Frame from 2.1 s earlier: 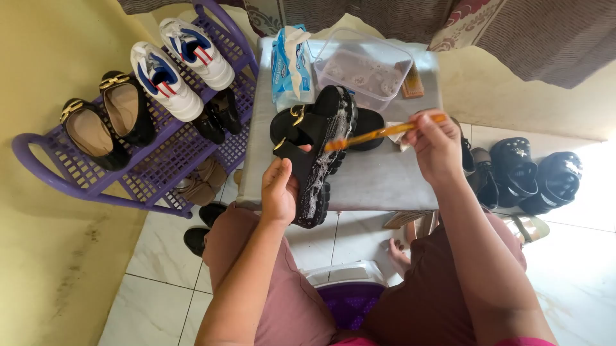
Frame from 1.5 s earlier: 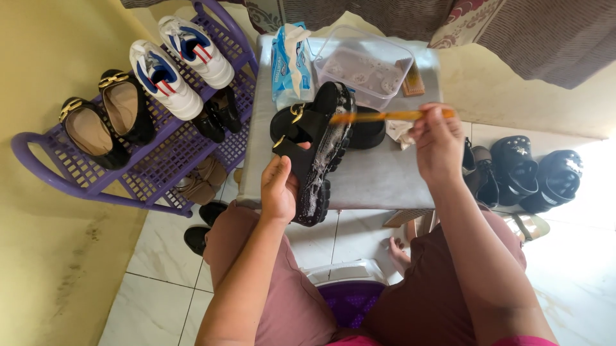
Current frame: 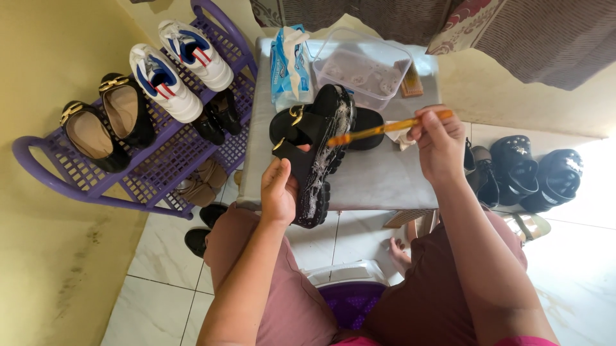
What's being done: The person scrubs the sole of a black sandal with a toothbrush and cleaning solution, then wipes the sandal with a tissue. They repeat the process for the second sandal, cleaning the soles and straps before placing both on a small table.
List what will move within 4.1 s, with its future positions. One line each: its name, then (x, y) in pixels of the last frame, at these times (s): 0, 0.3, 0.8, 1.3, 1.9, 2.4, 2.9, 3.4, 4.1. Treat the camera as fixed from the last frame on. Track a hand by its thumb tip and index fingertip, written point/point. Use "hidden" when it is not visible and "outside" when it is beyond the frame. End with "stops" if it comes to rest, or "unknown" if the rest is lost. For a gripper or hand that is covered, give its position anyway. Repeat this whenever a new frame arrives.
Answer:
orange toothbrush: (390, 128) (390, 132) (397, 117) (398, 122) (412, 105) (404, 119) (391, 128) (384, 129) (368, 139)
right hand: (428, 112)/(418, 114) (430, 113)/(420, 116) (439, 108)/(427, 107) (438, 109)/(428, 111) (455, 103)/(442, 104) (448, 107)/(436, 109) (430, 112)/(420, 115) (423, 115)/(412, 116) (404, 124)/(394, 125)

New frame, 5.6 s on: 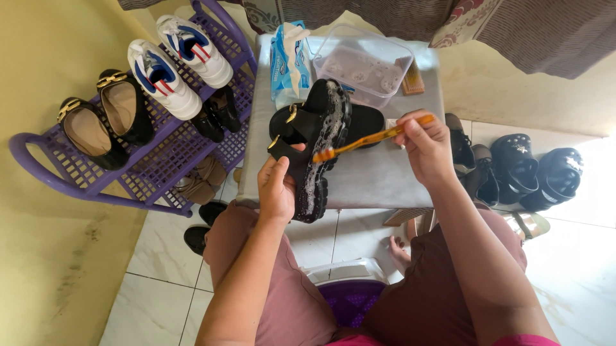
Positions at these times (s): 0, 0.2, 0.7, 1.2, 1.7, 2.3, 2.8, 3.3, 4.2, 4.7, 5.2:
orange toothbrush: (374, 137) (380, 134) (379, 135) (376, 136) (374, 136) (352, 172) (359, 159) (371, 145) (376, 133) (365, 149) (362, 150)
left hand: (285, 156)/(296, 146) (289, 158)/(298, 148) (281, 154)/(292, 147) (285, 168)/(294, 142) stops
right hand: (409, 120)/(401, 122) (417, 117)/(408, 118) (416, 119)/(407, 120) (412, 119)/(404, 119) (411, 121)/(402, 122) (374, 154)/(370, 150) (385, 142)/(381, 141) (402, 128)/(394, 128) (412, 119)/(403, 119) (395, 133)/(388, 131) (393, 132)/(385, 132)

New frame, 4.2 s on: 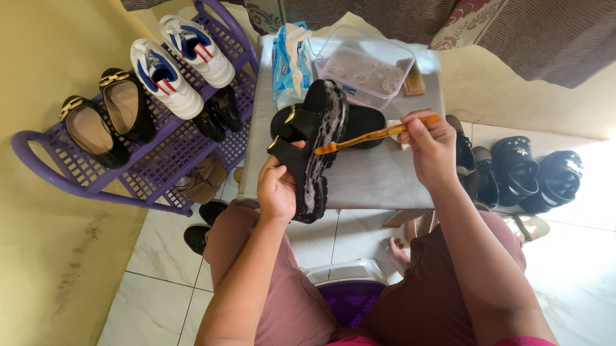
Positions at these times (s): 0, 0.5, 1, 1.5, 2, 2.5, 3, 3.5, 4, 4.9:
orange toothbrush: (377, 134) (366, 149) (363, 151) (358, 171) (362, 154) (356, 175) (351, 174) (354, 164) (363, 157) (362, 169)
left hand: (286, 166)/(292, 140) (287, 169)/(297, 144) (286, 167)/(295, 143) (287, 165)/(295, 143) (282, 160)/(289, 141) (282, 158)/(290, 144) (277, 156)/(283, 142) stops
right hand: (413, 120)/(404, 120) (396, 134)/(389, 132) (394, 133)/(386, 133) (377, 153)/(375, 151) (393, 135)/(385, 135) (375, 157)/(371, 156) (372, 156)/(368, 153) (378, 148)/(372, 148) (388, 140)/(382, 139) (384, 148)/(379, 147)

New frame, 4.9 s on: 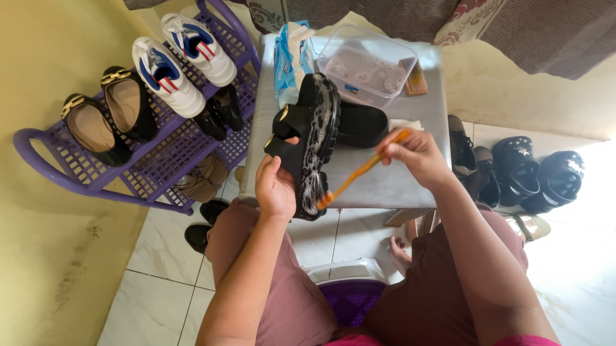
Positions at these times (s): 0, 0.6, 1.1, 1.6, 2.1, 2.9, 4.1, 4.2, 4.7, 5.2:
orange toothbrush: (364, 168) (377, 138) (375, 144) (394, 127) (394, 127) (398, 129) (386, 138) (382, 144) (372, 156) (372, 154)
left hand: (278, 155)/(283, 138) (278, 154)/(284, 138) (279, 153)/(287, 140) (282, 151)/(291, 140) (283, 150)/(291, 143) (289, 152)/(297, 144) stops
right hand: (386, 148)/(381, 146) (411, 122)/(401, 123) (404, 126)/(398, 126) (431, 112)/(420, 112) (432, 113)/(423, 113) (436, 112)/(426, 114) (421, 120)/(411, 121) (415, 124)/(406, 126) (397, 136)/(392, 137) (397, 135)/(391, 134)

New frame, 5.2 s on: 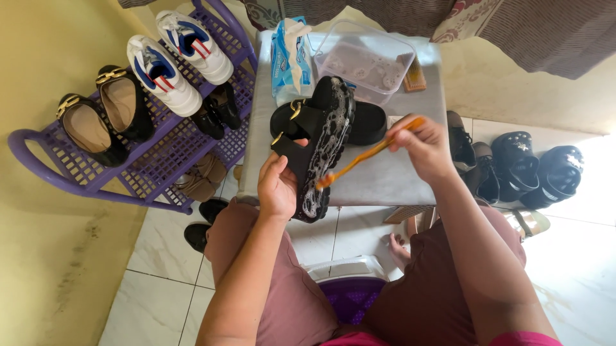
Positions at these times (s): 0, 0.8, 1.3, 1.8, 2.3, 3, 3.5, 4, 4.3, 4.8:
orange toothbrush: (371, 152) (372, 151) (374, 146) (382, 137) (372, 145) (353, 175) (356, 163) (370, 136) (400, 106) (391, 126)
right hand: (396, 132)/(390, 131) (398, 130)/(392, 131) (403, 126)/(396, 126) (417, 119)/(407, 119) (402, 125)/(392, 126) (369, 158)/(365, 155) (378, 148)/(374, 144) (404, 125)/(397, 123) (443, 102)/(430, 102) (428, 107)/(419, 110)

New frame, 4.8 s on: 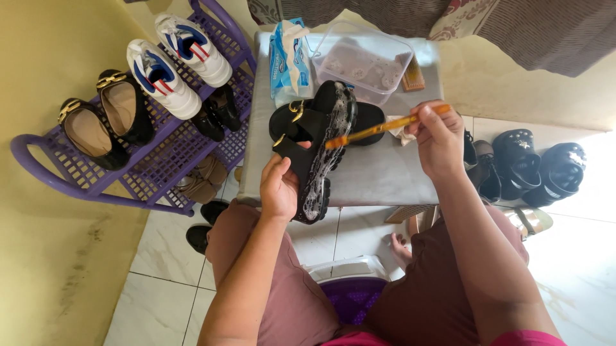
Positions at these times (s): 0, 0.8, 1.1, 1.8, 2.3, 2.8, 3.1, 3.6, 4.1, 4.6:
orange toothbrush: (388, 126) (385, 123) (389, 124) (401, 110) (402, 116) (410, 101) (404, 117) (387, 127) (381, 126) (380, 131)
right hand: (425, 106)/(416, 110) (424, 109)/(415, 110) (430, 107)/(420, 110) (445, 101)/(431, 104) (444, 102)/(433, 104) (455, 98)/(442, 100) (446, 102)/(436, 107) (425, 111)/(415, 113) (420, 112)/(409, 114) (416, 114)/(405, 117)

